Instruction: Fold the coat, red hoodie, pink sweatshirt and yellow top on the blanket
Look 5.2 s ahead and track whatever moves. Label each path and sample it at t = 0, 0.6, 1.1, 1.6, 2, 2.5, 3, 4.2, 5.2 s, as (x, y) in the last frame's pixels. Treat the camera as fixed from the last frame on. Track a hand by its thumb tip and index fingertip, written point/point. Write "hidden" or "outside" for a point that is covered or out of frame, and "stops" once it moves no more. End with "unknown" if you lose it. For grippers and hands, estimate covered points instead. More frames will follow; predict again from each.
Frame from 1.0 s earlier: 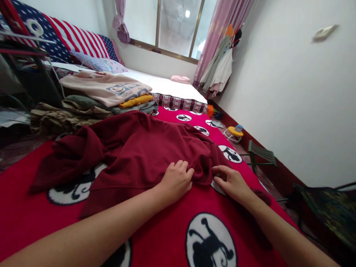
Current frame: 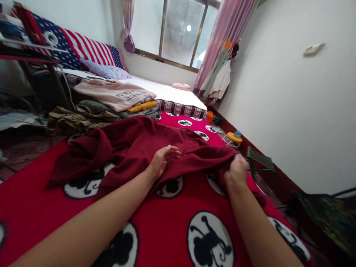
dark red sweatshirt: (153, 150) (162, 164) (165, 164) (172, 189) (173, 184) (168, 180) (167, 175) (169, 178) (160, 175)
left hand: (172, 146)/(177, 150) (92, 195)/(122, 179) (86, 170)/(104, 163) (130, 188)/(130, 184) (148, 141)/(154, 135) (151, 139)/(149, 132) (155, 125)/(156, 124) (151, 153)/(149, 146) (116, 155)/(103, 129)
right hand: (231, 152)/(230, 151) (235, 198)/(221, 175) (248, 192)/(234, 172) (227, 173)/(229, 159) (214, 153)/(214, 153) (191, 139)/(199, 137) (195, 132)/(196, 134) (197, 149)/(204, 144) (178, 152)/(175, 155)

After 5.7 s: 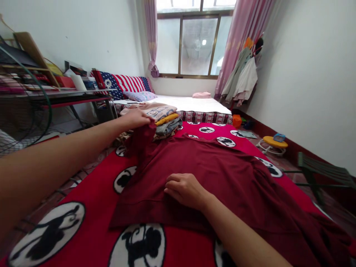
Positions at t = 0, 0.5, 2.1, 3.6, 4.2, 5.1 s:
dark red sweatshirt: (200, 180) (221, 179) (212, 183) (217, 184) (224, 188) (210, 172)
right hand: (165, 191)/(168, 192) (175, 187)/(170, 180) (197, 143)/(197, 143) (198, 142)/(198, 141) (231, 155)/(231, 156) (189, 131)/(191, 132)

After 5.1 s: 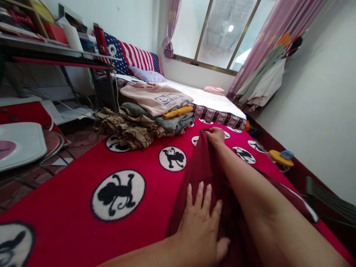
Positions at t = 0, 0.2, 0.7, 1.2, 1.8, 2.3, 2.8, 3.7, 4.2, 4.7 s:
dark red sweatshirt: (222, 191) (220, 191) (234, 233) (240, 226) (242, 222) (221, 214) (215, 211) (226, 230) (240, 223) (237, 214)
left hand: (237, 245)/(224, 201) (237, 244)/(224, 202) (220, 220)/(213, 182) (216, 211)/(225, 212) (227, 257)/(239, 230) (195, 180)/(195, 168) (187, 173)/(186, 171) (181, 171)/(184, 169) (211, 207)/(214, 197) (209, 205)/(213, 198)
right hand: (203, 132)/(205, 134) (202, 137)/(204, 136) (219, 173)/(217, 165) (258, 245)/(248, 239) (254, 191)/(251, 181) (225, 159)/(227, 154) (207, 146)/(207, 144) (193, 191)/(190, 174) (271, 204)/(273, 192) outside/(338, 187)

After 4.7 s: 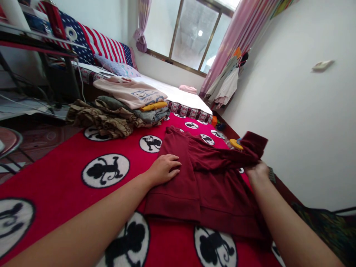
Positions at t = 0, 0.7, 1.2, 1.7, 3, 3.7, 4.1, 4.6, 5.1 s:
dark red sweatshirt: (200, 178) (193, 178) (193, 179) (191, 179) (202, 181) (202, 182) (199, 185) (196, 182) (189, 181)
left hand: (179, 170)/(182, 166) (155, 141)/(150, 134) (158, 145)/(157, 141) (157, 143)/(152, 138) (193, 159)/(195, 154) (198, 174)/(202, 169) (198, 174)/(203, 171) (198, 170)/(201, 168) (165, 143)/(157, 131)
right hand: (255, 150)/(247, 148) (196, 147)/(194, 147) (205, 162)/(203, 160) (206, 154)/(205, 150) (213, 154)/(213, 152) (224, 165)/(218, 166) (214, 151)/(211, 149) (203, 145)/(205, 139) (185, 149)/(185, 144)

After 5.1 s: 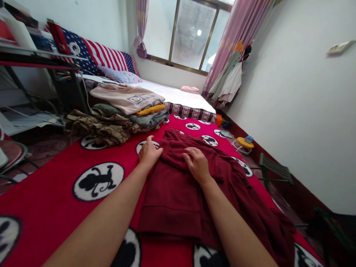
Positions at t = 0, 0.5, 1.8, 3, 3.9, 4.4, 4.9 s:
left hand: (162, 148)/(154, 136) (188, 145)/(185, 135) (140, 120)/(143, 120) (174, 154)/(165, 157) (168, 158)/(163, 159) (176, 155)/(174, 145) (175, 155)/(181, 151)
right hand: (183, 154)/(183, 149) (204, 147)/(206, 142) (204, 135)/(197, 137) (196, 150)/(197, 147) (181, 135)/(180, 134) (190, 165)/(188, 157) (253, 202)/(251, 185)

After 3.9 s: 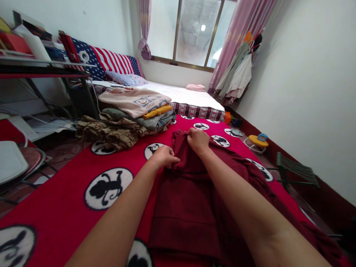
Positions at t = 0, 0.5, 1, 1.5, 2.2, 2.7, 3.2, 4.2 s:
dark red sweatshirt: (197, 191) (196, 195) (196, 195) (217, 192) (199, 192) (196, 192) (190, 192) (190, 190)
left hand: (178, 161)/(172, 163) (185, 158)/(182, 148) (184, 158)/(190, 154) (186, 152)/(185, 140) (197, 161)/(195, 156) (189, 174)/(196, 178) (178, 153)/(171, 140) (176, 153)/(174, 148)
right hand: (190, 137)/(189, 136) (201, 169)/(198, 160) (277, 212)/(273, 192) (320, 133)/(290, 138) (254, 230)/(251, 208) (243, 264)/(230, 242) (225, 155)/(223, 151) (200, 152)/(206, 144)

